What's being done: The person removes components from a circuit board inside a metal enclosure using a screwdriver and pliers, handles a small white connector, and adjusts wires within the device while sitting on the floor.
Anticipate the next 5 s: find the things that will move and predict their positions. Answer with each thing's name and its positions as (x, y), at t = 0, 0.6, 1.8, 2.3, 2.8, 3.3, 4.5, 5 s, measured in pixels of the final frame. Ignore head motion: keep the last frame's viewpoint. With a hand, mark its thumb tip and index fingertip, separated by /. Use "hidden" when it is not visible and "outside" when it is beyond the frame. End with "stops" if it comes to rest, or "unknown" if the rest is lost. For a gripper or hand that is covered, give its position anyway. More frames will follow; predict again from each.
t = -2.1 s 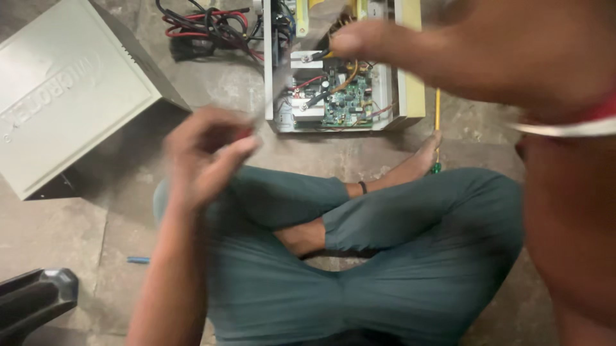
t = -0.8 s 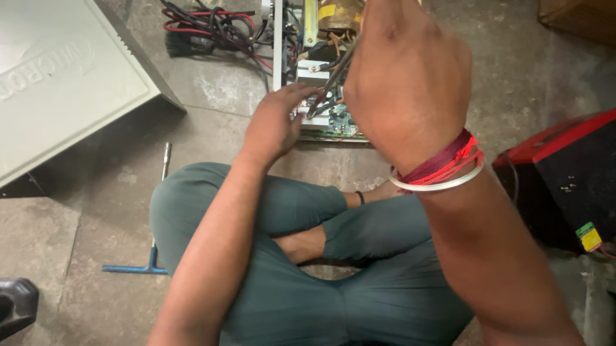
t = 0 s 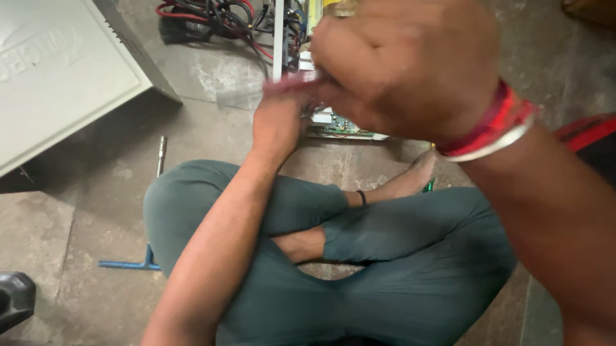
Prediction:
red T-handle socket wrench: (327, 85) (364, 51) (358, 49) (407, 47) (416, 149) (380, 175) stops
small metal nut with washers: hidden hidden hidden hidden hidden hidden (312, 113) (306, 81)
left hand: (312, 116)/(308, 105) (324, 112)/(331, 95) (307, 115)/(314, 105) (313, 113)/(306, 102) (314, 118)/(305, 108) (316, 120)/(310, 100) (321, 112)/(310, 109) (309, 82)/(303, 80)
right hand: (308, 76)/(347, 56) outside/(350, 51) (356, 68)/(338, 63) (421, 62)/(390, 57) (398, 162)/(392, 160) (352, 180)/(353, 177) (334, 158)/(336, 149) (320, 128)/(314, 113)

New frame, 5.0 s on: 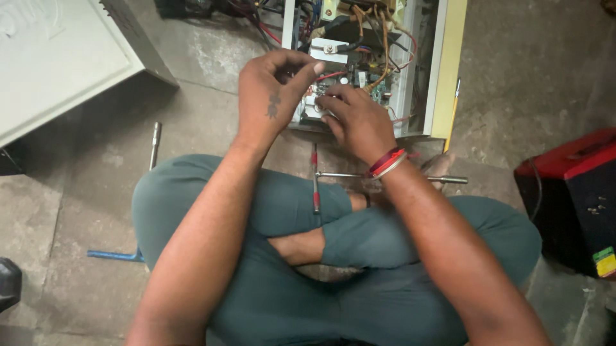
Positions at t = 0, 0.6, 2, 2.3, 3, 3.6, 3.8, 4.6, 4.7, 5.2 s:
thick orange wire with ring lug: (387, 60) (394, 59) (399, 18) (416, 15) (404, 3) stops
small silver bolt: (318, 107) (318, 107) (318, 107) (318, 107) (318, 107) (321, 108) (324, 108) (346, 106) (358, 104) (397, 111)
small metal nut with washers: (316, 64) (315, 98) (306, 84) (303, 75) (302, 52) (312, 56) (315, 55) (318, 55) (318, 56) (340, 78)
left hand: (319, 66)/(313, 63) (319, 113)/(314, 102) (307, 85)/(300, 84) (301, 73)/(297, 74) (295, 48)/(305, 57) (308, 52)/(317, 64) (312, 54)/(318, 67) (315, 53)/(322, 69) (315, 54)/(323, 67) (332, 74)/(338, 79)
right hand: (326, 118)/(321, 101) (331, 108)/(330, 96) (377, 52)/(373, 37) outside (346, 100)/(351, 87) (328, 113)/(329, 108) (330, 110)/(331, 105) (355, 110)/(355, 105) (368, 106)/(366, 101) (415, 110)/(403, 105)

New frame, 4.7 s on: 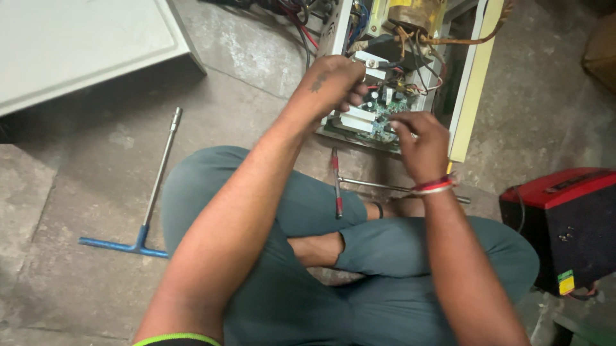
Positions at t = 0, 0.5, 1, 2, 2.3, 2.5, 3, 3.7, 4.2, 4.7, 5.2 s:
small silver bolt: (391, 121) (436, 136) (413, 134) (401, 131) (405, 139) (403, 142) (396, 138) (385, 138) (387, 142) (379, 139) (400, 129)
small metal nut with washers: (362, 69) (382, 94) (386, 105) (396, 122) (402, 134) (401, 137) (385, 132) (381, 130) (376, 133) (378, 132) (397, 118)
left hand: (361, 67)/(363, 81) (378, 90)/(379, 94) (387, 106)/(385, 112) (396, 121)/(392, 122) (401, 128)/(398, 127) (401, 133)/(396, 130) (368, 105)/(391, 100) (382, 126)/(397, 98) (381, 126)/(389, 105) (374, 127)/(393, 88) (392, 119)/(398, 111)
right hand: (395, 124)/(394, 119) (448, 136)/(437, 130) (414, 138)/(406, 124) (402, 141)/(404, 127) (400, 147)/(406, 123) (397, 147)/(407, 130) (393, 145)/(401, 132) (380, 146)/(389, 132) (387, 147)/(391, 135) (383, 146)/(379, 133) (404, 138)/(402, 124)

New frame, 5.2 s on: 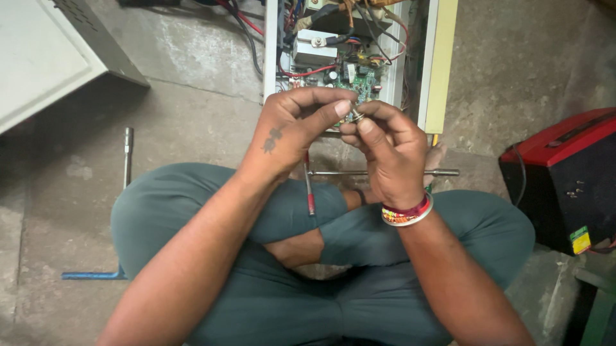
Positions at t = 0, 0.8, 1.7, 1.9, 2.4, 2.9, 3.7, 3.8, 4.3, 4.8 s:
red T-handle socket wrench: (373, 173) (373, 173) (373, 173) (373, 173) (373, 173) (373, 173) (373, 173) (391, 172) (398, 168) outside
small silver bolt: (357, 115) (351, 113) (348, 117) (349, 114) (387, 119) (373, 121) (279, 89) (153, 30) outside outside
small metal nut with washers: (349, 105) (344, 104) (344, 109) (346, 106) (388, 114) (372, 116) (70, 78) (44, 75) outside outside
left hand: (343, 108)/(351, 96) (342, 110)/(344, 97) (336, 109)/(346, 99) (338, 115)/(346, 74) (350, 103)/(349, 68) (351, 107)/(349, 95) (264, 83)/(264, 61) (144, 47)/(143, 22) outside (365, 24)/(377, 13)
right hand: (366, 123)/(362, 107) (356, 121)/(359, 108) (352, 126)/(355, 114) (352, 125)/(354, 112) (398, 128)/(397, 111) (376, 125)/(375, 110) (328, 156)/(326, 146) (333, 173)/(326, 161) (343, 168)/(344, 162) outside

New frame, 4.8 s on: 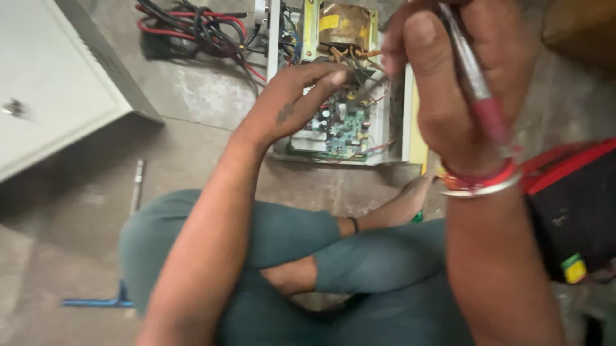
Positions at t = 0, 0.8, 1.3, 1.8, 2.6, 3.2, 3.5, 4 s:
red T-handle socket wrench: (428, 38) (340, 29) (353, 29) (394, 34) (367, 30) (359, 22) (365, 26) (424, 42)
left hand: (340, 72)/(350, 63) (325, 75)/(335, 52) (333, 77)/(339, 55) (334, 81)/(338, 62) (333, 85)/(321, 38) (338, 81)/(311, 54) (298, 92)/(309, 69) (307, 98)/(311, 86)
right hand: (428, 28)/(411, 30) outside outside outside (389, 3)/outside outside outside outside/(421, 19)

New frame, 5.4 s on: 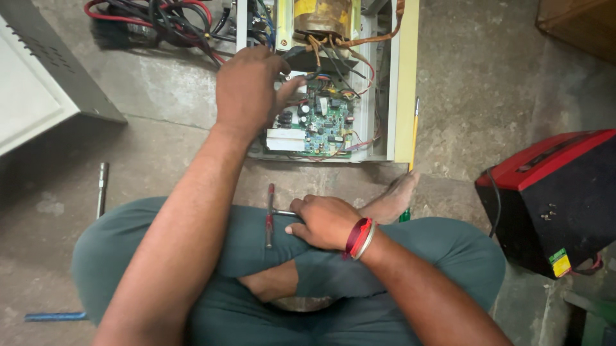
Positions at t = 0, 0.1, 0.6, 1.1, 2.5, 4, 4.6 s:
black-sleeved wire with ring lug: (310, 76) (310, 76) (310, 76) (310, 76) (297, 76) (316, 77) (319, 64)
left hand: (297, 85)/(285, 75) (294, 88)/(287, 75) (292, 86)/(284, 76) (288, 85)/(286, 78) (291, 82)/(289, 68) (294, 83)/(291, 75) (272, 49)/(281, 54)
right hand: (289, 230)/(299, 214) (290, 229)/(296, 214) (289, 231)/(295, 212) (290, 231)/(294, 211) (303, 96)/(298, 76) (305, 90)/(303, 74) (310, 72)/(312, 62)

